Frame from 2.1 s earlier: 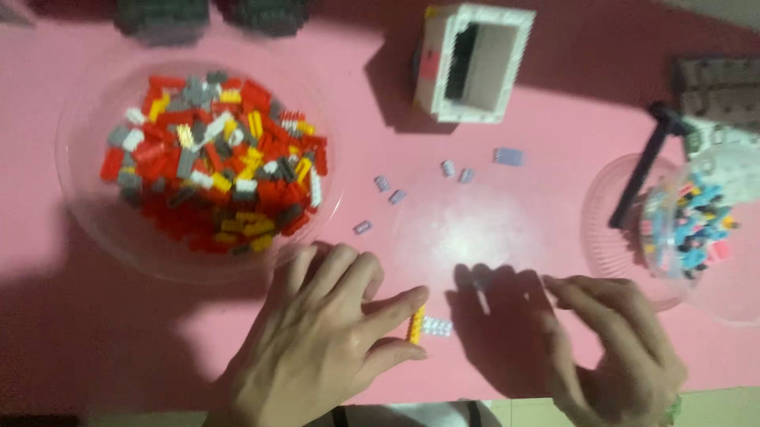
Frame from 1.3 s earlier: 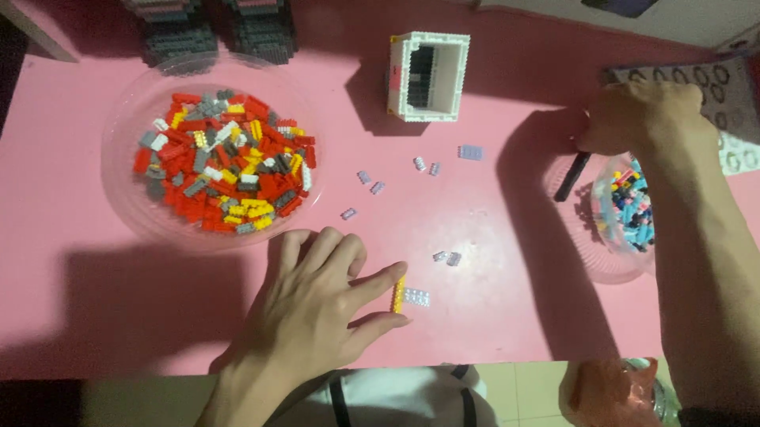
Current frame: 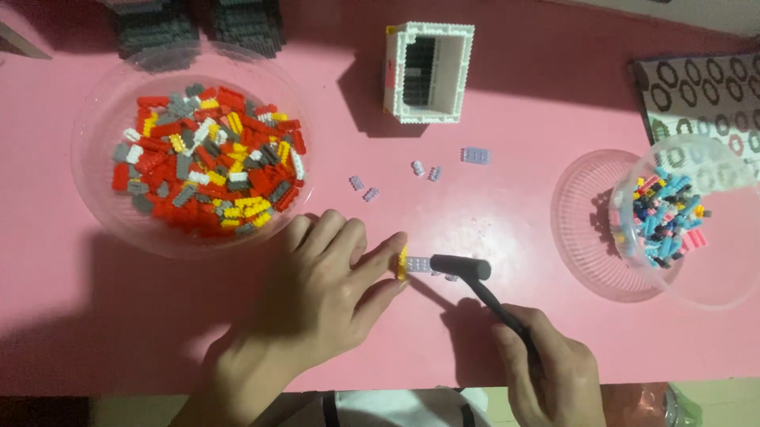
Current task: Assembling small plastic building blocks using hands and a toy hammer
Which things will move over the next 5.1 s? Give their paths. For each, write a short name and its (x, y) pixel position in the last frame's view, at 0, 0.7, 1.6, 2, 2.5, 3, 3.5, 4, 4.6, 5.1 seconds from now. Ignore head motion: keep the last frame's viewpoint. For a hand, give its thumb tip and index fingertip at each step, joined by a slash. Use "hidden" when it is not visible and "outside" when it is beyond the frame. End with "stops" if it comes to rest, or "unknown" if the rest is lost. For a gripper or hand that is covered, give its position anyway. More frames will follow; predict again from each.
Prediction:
black toy hammer: (493, 302) (463, 296) (524, 274) (539, 212) (514, 226) (485, 216) stops
long yellow brick: (403, 263) (398, 264) (395, 265) (388, 278) (390, 281) (384, 302) stops
wide clear brick: (419, 264) hidden (413, 263) (407, 276) (408, 280) (384, 281) (378, 284) (377, 299) (375, 309) (378, 305)
wide clear brick: (475, 155) (475, 155) (475, 155) (475, 155) (475, 155) (475, 155) (485, 145) (454, 220) (410, 324) (407, 310)
left hand: (403, 275)/(403, 243) (402, 274)/(397, 236) (399, 281)/(380, 251) (395, 292)/(382, 259) (395, 320)/(391, 249) (408, 302)/(339, 320) (364, 312)/(379, 283) (368, 302)/(374, 284) (379, 296)/(377, 285) (380, 295)/(374, 267)
right hand: (503, 331)/(495, 319) (485, 322)/(484, 305) (536, 307)/(540, 289) (544, 255)/(563, 243) (561, 261)/(561, 235) (530, 232)/(528, 173) (482, 147)/(473, 132) (455, 267)/(451, 250) (401, 358)/(410, 312) (412, 320)/(408, 291)

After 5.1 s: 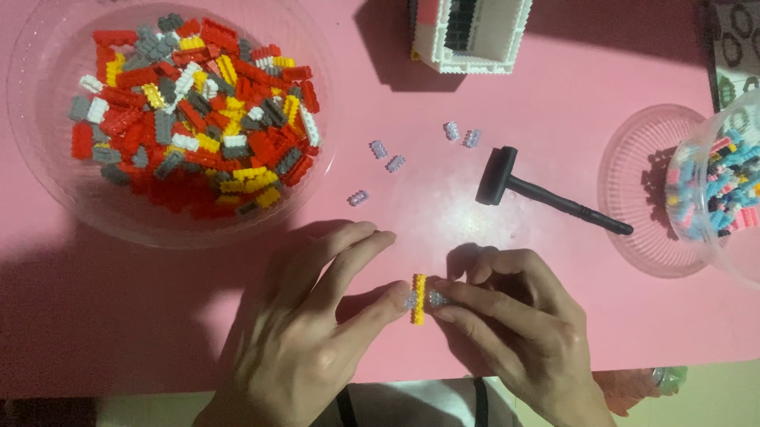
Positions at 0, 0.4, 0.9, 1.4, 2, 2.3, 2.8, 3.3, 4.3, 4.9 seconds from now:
black toy hammer: (546, 197) (546, 197) (546, 197) (546, 197) (546, 197) (546, 197) (546, 197) (546, 197) (555, 210) (526, 349)
left hand: (410, 287)/(404, 256) (406, 288)/(402, 265) (407, 285)/(389, 238) (405, 282)/(402, 265) (405, 289)/(388, 233) (402, 288)/(386, 236) (405, 285)/(387, 232) (400, 287)/(385, 237) (387, 288)/(398, 288) (391, 295)/(400, 284)
right hand: (444, 312)/(438, 279) (438, 311)/(433, 287) (437, 318)/(435, 282) (433, 312)/(432, 281) (432, 307)/(434, 284) (431, 325)/(432, 284) (428, 318)/(432, 288) (436, 312)/(446, 299) (586, 238)/(589, 228) (550, 383)/(539, 356)

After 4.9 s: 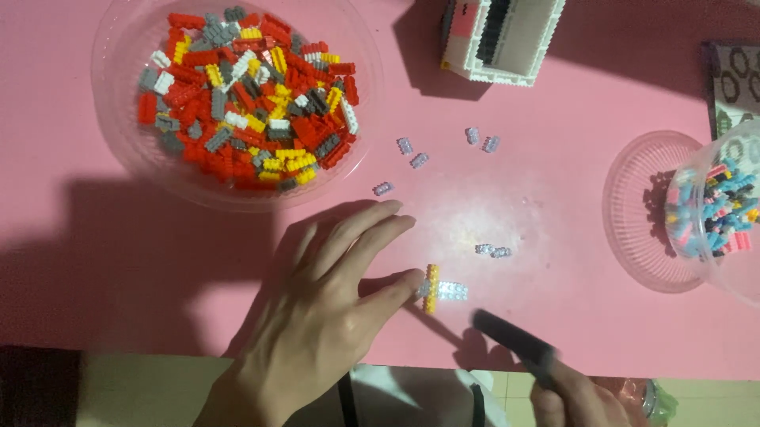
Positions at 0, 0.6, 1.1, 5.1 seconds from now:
black toy hammer: (528, 350) (502, 331) (489, 332) (592, 231)
long yellow brick: (431, 288) (432, 287) (430, 289) (453, 300)
wide clear brick: (452, 291) (448, 289) (454, 290) (473, 308)
left hand: (413, 279)/(423, 268) (421, 281)/(431, 266) (416, 281)/(425, 268) (460, 378)/(451, 348)
right hand: (549, 386)/(539, 361) (555, 380)/(535, 348) (516, 359)/(509, 343) (527, 284)/(540, 271)

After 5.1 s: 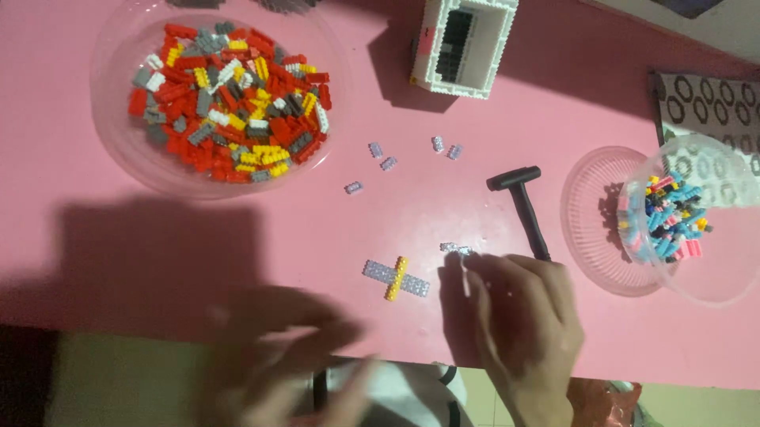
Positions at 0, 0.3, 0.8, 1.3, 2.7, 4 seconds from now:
long yellow brick: (397, 279) (410, 283) (415, 287) (417, 282) (409, 275) (401, 277)
wide clear brick: (379, 272) (402, 282) (405, 264) (410, 258) (412, 255) (404, 265)
wide clear brick: (414, 286) (428, 290) (408, 308) (410, 300) (407, 291) (401, 293)
small clear brick: (464, 251) (460, 270) (452, 304) (423, 309) hidden hidden
left hand: (400, 350)/(392, 320) (419, 296)/(400, 261) (397, 294)/(412, 268) (421, 309)/(410, 263) (423, 301)/(413, 245) (417, 308)/(404, 244)
right hand: (473, 273)/(485, 261) (469, 265)/(474, 249) (457, 311)/(457, 305) (427, 319)/(432, 297) (420, 294)/(422, 278) (405, 307)/(414, 284)

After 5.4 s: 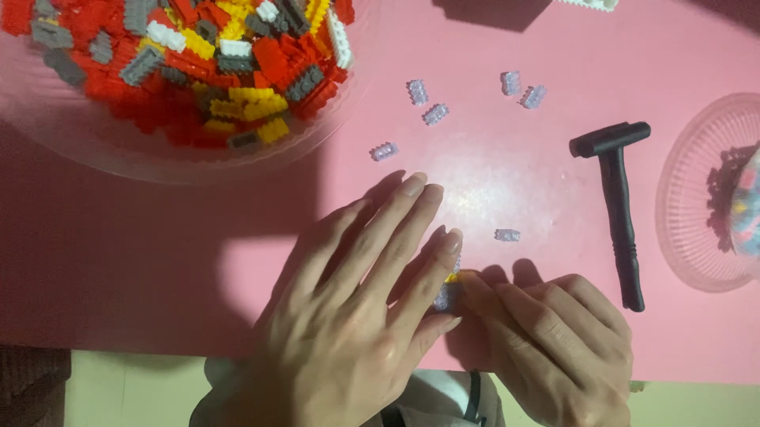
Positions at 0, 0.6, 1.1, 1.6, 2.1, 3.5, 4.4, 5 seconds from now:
long yellow brick: (450, 279) (453, 275) (459, 296) (475, 303) (451, 320) (434, 282) (431, 280) (434, 288)
wide clear brick: (456, 262) (455, 256) (448, 276) (459, 290) (437, 315) (423, 281) (420, 282) (423, 290)
wide clear brick: (446, 298) (447, 296) (471, 318) (494, 320) (472, 330) (461, 281) (455, 284) (459, 293)
small clear brick: hidden hidden hidden (505, 311) (507, 318) (444, 303) hidden hidden
left hand: (462, 309)/(457, 230) (464, 310)/(456, 231) (505, 361)/(440, 253) (493, 336)/(435, 281) (439, 344)/(436, 293) (422, 259)/(419, 236) (421, 253)/(417, 255) (425, 265)/(428, 245)
right hand: (450, 318)/(465, 284) (459, 303)/(468, 286) (500, 324)/(524, 299) (493, 319)/(525, 302) (500, 327)/(516, 299) (428, 314)/(446, 291) (450, 298)/(440, 299) (451, 309)/(442, 324)

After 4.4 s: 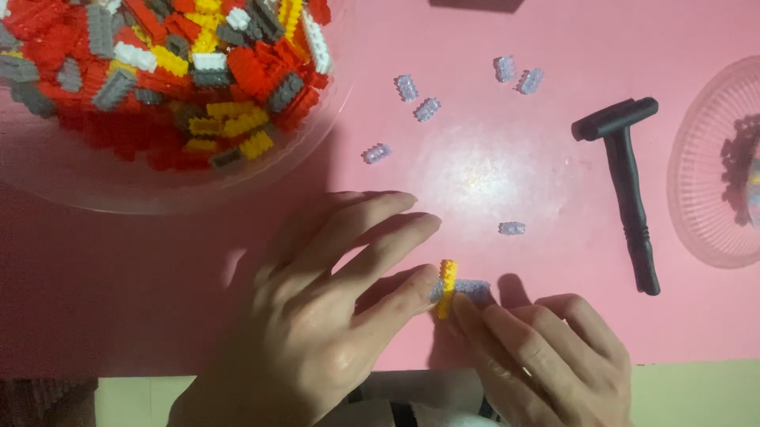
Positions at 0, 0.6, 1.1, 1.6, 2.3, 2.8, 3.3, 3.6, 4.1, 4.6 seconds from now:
black toy hammer: (628, 187) (628, 187) (623, 192) (602, 309) (508, 334) (655, 217) stops
long yellow brick: (446, 288) (451, 297) (454, 297) (461, 296) (462, 290) (460, 293) (406, 291) (399, 292) (438, 302) (435, 302)
wide clear brick: (436, 291) (439, 300) (443, 297) (447, 298) (447, 291) (439, 293) (416, 334) (410, 321) (431, 329) (428, 324)
wide clear brick: (473, 291) (477, 301) (483, 299) (489, 297) (489, 292) (488, 294) (463, 279) (449, 271) (426, 258) hidden
small clear brick: hidden hidden (467, 319) (473, 319) (473, 316) (473, 315) (400, 280) (404, 275) (447, 289) (444, 290)
small clear brick: (512, 228) (512, 228) (512, 228) (512, 228) (512, 228) (512, 228) (495, 256) (484, 273) (467, 301) (455, 307)
left hand: (435, 261)/(430, 263) (439, 272)/(441, 253) (444, 278)/(438, 276) (441, 282)/(445, 271) (430, 281)/(446, 267) (437, 297)/(421, 286) (484, 368)/(410, 327) (446, 333)/(386, 247) (446, 332)/(443, 255) (447, 328)/(443, 254)
right hand: (466, 299)/(457, 303) (468, 311)/(461, 327) (654, 260)/(663, 252) (626, 361)/(628, 352) (574, 379)/(557, 362) (652, 244)/(693, 237) (521, 244)/(528, 245) (491, 302)/(499, 278) (487, 320)/(478, 302) (482, 329)/(464, 305)

